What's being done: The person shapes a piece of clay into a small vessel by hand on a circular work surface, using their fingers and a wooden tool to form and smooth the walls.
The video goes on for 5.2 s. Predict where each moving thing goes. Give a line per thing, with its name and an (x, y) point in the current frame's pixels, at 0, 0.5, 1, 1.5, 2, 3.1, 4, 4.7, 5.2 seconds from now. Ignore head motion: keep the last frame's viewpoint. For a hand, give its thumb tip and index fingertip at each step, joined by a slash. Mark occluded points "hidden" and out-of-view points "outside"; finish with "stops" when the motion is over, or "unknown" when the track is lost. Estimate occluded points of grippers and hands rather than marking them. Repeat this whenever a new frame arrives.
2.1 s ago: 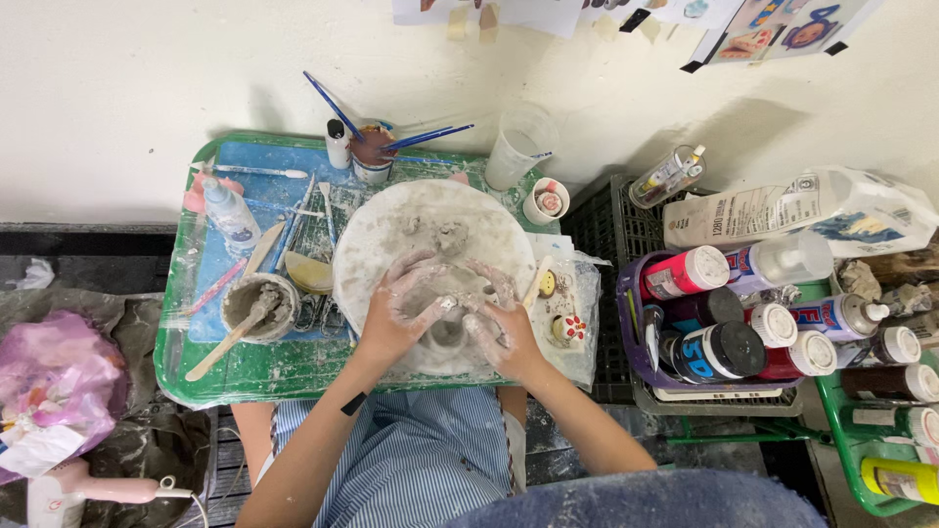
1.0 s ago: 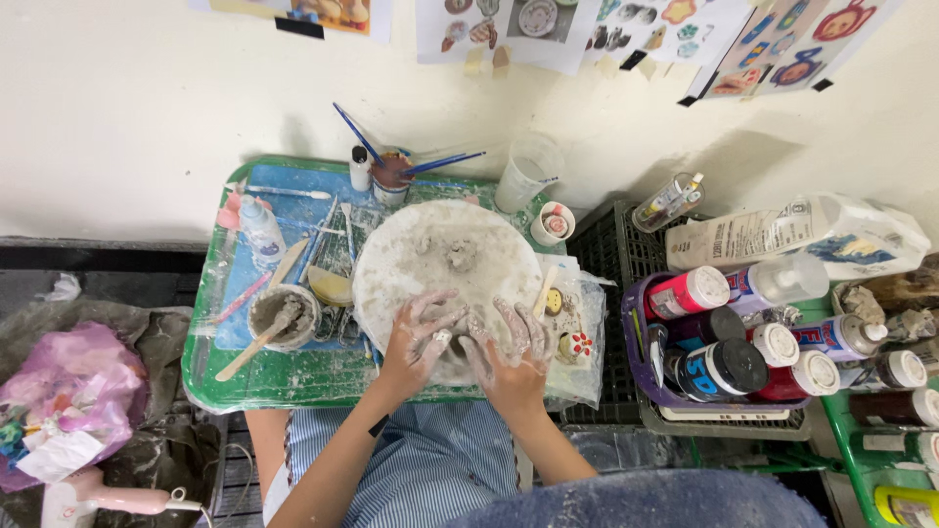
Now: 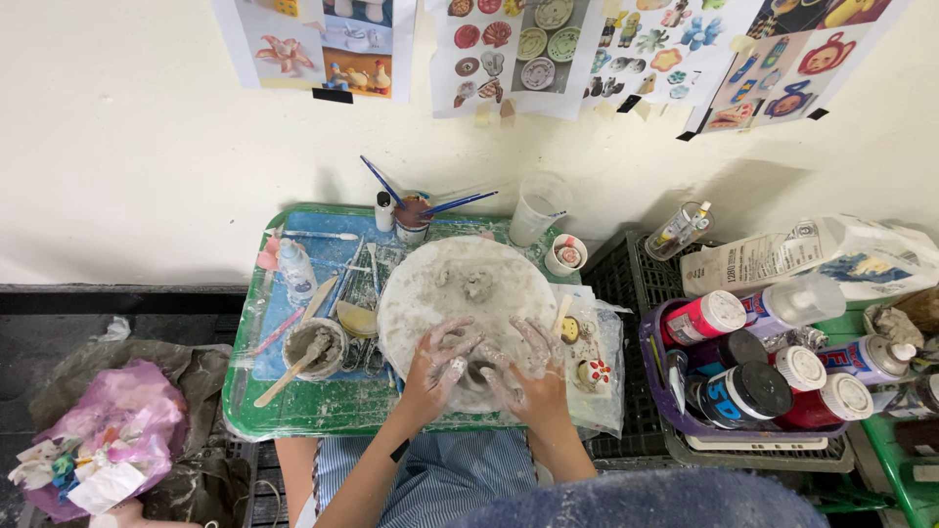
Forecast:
left hand: (463, 363)/(480, 340) (459, 363)/(481, 341) (476, 379)/(482, 341) (471, 383)/(482, 348) (461, 372)/(479, 349) (459, 373)/(478, 346) (457, 367)/(470, 340) (459, 373)/(472, 342) (463, 377)/(478, 347)
right hand: (490, 373)/(490, 349) (493, 372)/(493, 346) (504, 381)/(514, 344) (495, 375)/(504, 344) (499, 375)/(508, 346) (494, 379)/(508, 327) (474, 367)/(495, 323) (470, 368)/(500, 312) (476, 369)/(495, 323)

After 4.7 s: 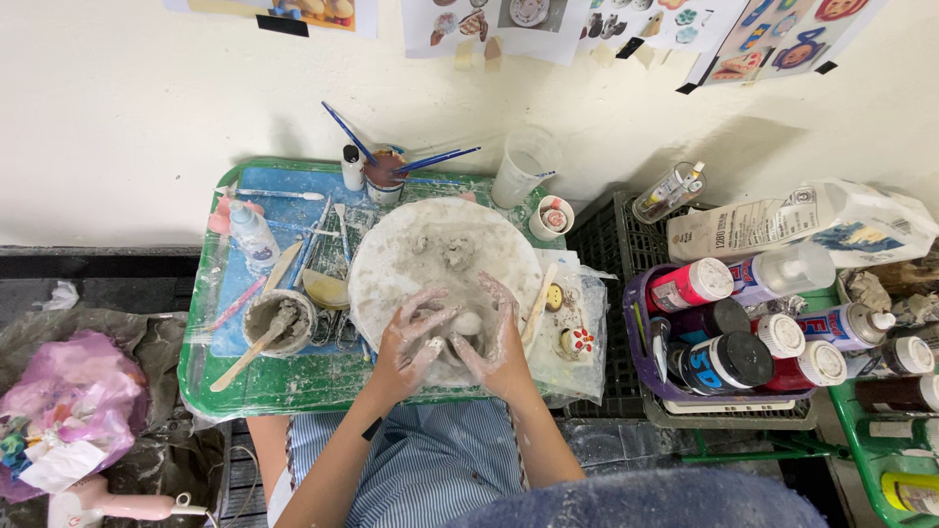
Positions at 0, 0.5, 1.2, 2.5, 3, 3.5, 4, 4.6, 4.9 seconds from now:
left hand: (439, 346)/(453, 312) (444, 349)/(459, 317) (437, 345)/(454, 317) (456, 353)/(460, 314) (447, 344)/(447, 318) (441, 337)/(438, 300) (443, 335)/(448, 306) (445, 349)/(450, 311) (436, 343)/(444, 316)
right hand: (451, 340)/(482, 279) (458, 339)/(477, 291) (481, 324)/(496, 277) (474, 341)/(481, 306) (471, 337)/(472, 312) (464, 336)/(478, 286) (466, 314)/(481, 268) (477, 317)/(478, 285) (489, 334)/(479, 320)

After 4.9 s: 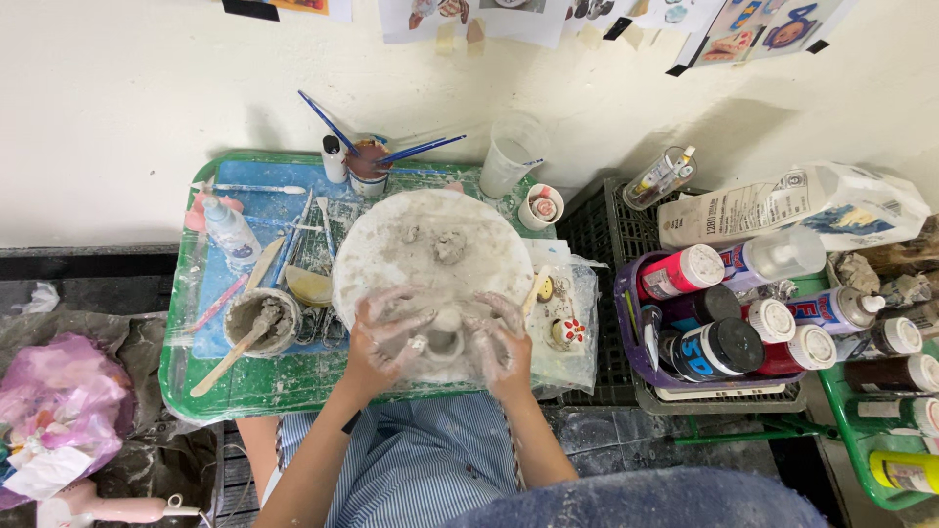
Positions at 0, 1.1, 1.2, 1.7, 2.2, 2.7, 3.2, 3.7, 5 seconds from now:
left hand: (421, 342)/(429, 315) (362, 339)/(400, 281) (366, 335)/(401, 283) (394, 335)/(417, 296) (396, 337)/(417, 297) (397, 334)/(417, 296) (395, 338)/(419, 298) (391, 352)/(432, 306) (389, 350)/(430, 307)
right hand: (476, 331)/(465, 318) (422, 363)/(413, 336) (437, 348)/(430, 334) (442, 320)/(468, 266) (459, 328)/(481, 270) (451, 330)/(477, 276) (450, 337)/(479, 272) (434, 333)/(466, 275) (426, 335)/(463, 271)

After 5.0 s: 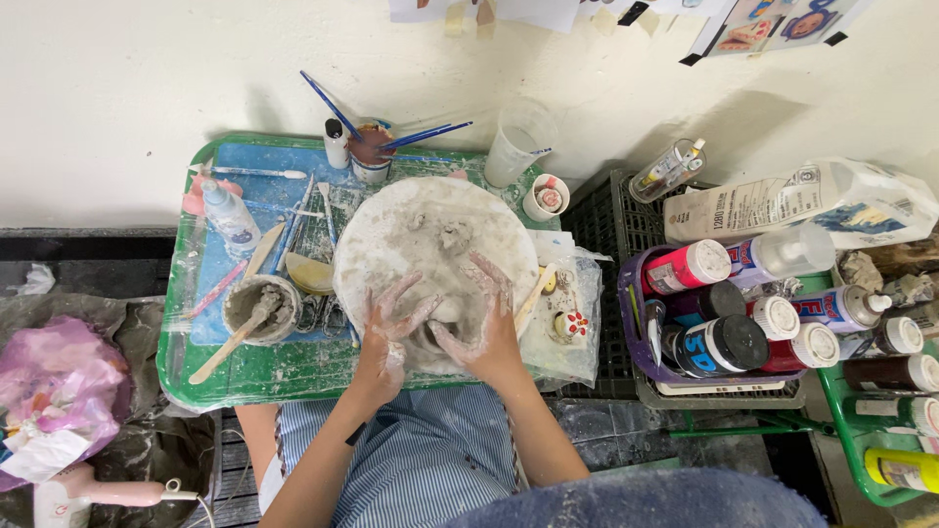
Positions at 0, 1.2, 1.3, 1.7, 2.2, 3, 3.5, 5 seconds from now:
left hand: (396, 343)/(437, 299) (381, 342)/(433, 301) (382, 341)/(434, 301) (384, 343)/(433, 301) (375, 336)/(424, 289) (382, 342)/(424, 291) (374, 345)/(433, 300) (370, 339)/(433, 302)
right hand: (432, 327)/(471, 263) (446, 342)/(447, 314) (443, 348)/(443, 328) (463, 339)/(461, 309) (458, 342)/(463, 309) (441, 337)/(460, 299) (427, 319)/(459, 263) (430, 327)/(465, 261)

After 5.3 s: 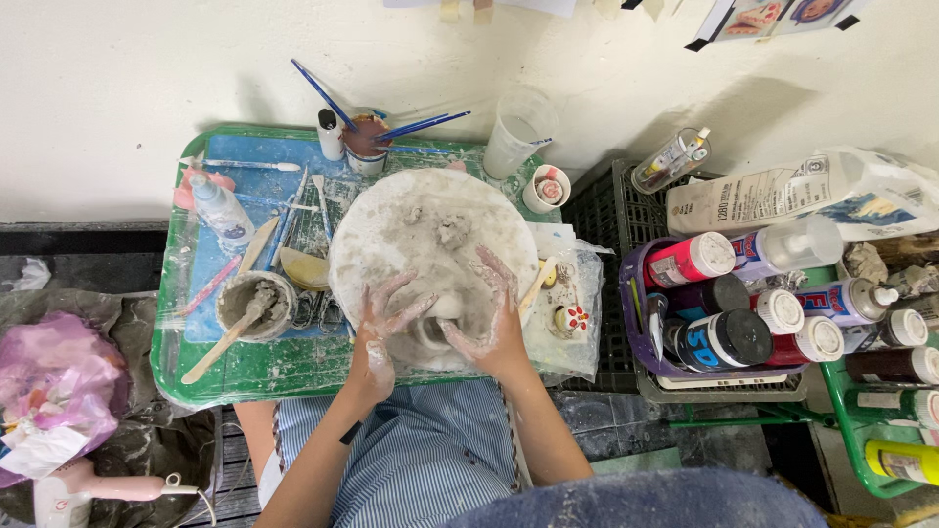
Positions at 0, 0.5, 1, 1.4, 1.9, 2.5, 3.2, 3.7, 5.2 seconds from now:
left hand: (370, 341)/(432, 297) (364, 336)/(432, 298) (407, 334)/(435, 284) (416, 321)/(438, 279) (403, 306)/(435, 285) stops
right hand: (443, 325)/(474, 259) (472, 319)/(498, 261) (439, 323)/(471, 266) (436, 322)/(488, 270) (451, 327)/(488, 274) (437, 326)/(480, 259) (422, 322)/(477, 251) (423, 322)/(478, 254) (471, 326)/(505, 278)

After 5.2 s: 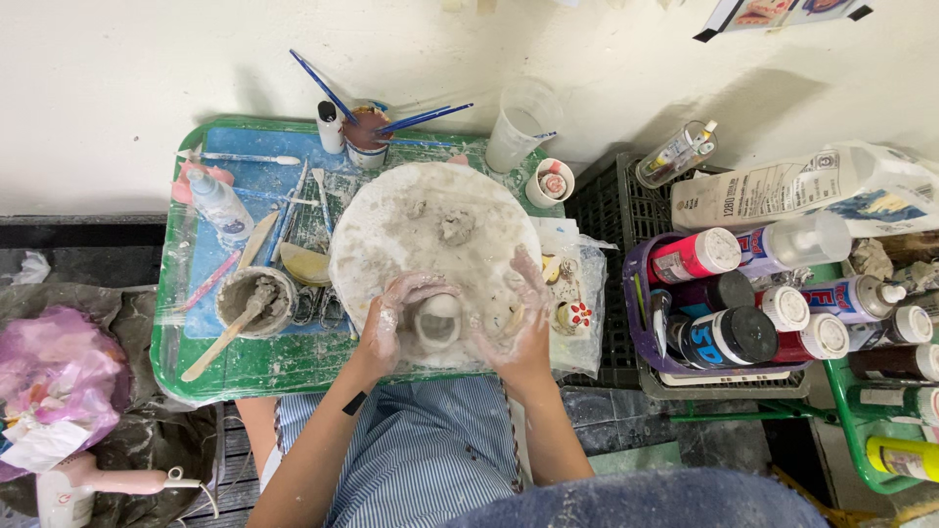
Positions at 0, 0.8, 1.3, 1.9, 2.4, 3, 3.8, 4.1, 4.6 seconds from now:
left hand: (394, 302)/(433, 278) (393, 302)/(438, 291) (392, 302)/(435, 292) stops
right hand: (470, 322)/(505, 273) (425, 319)/(469, 258) (434, 324)/(471, 261) (438, 321)/(479, 254) (457, 317)/(500, 263) (447, 332)/(479, 274) (435, 329)/(468, 271) (426, 316)/(469, 257) (438, 320)/(479, 258)

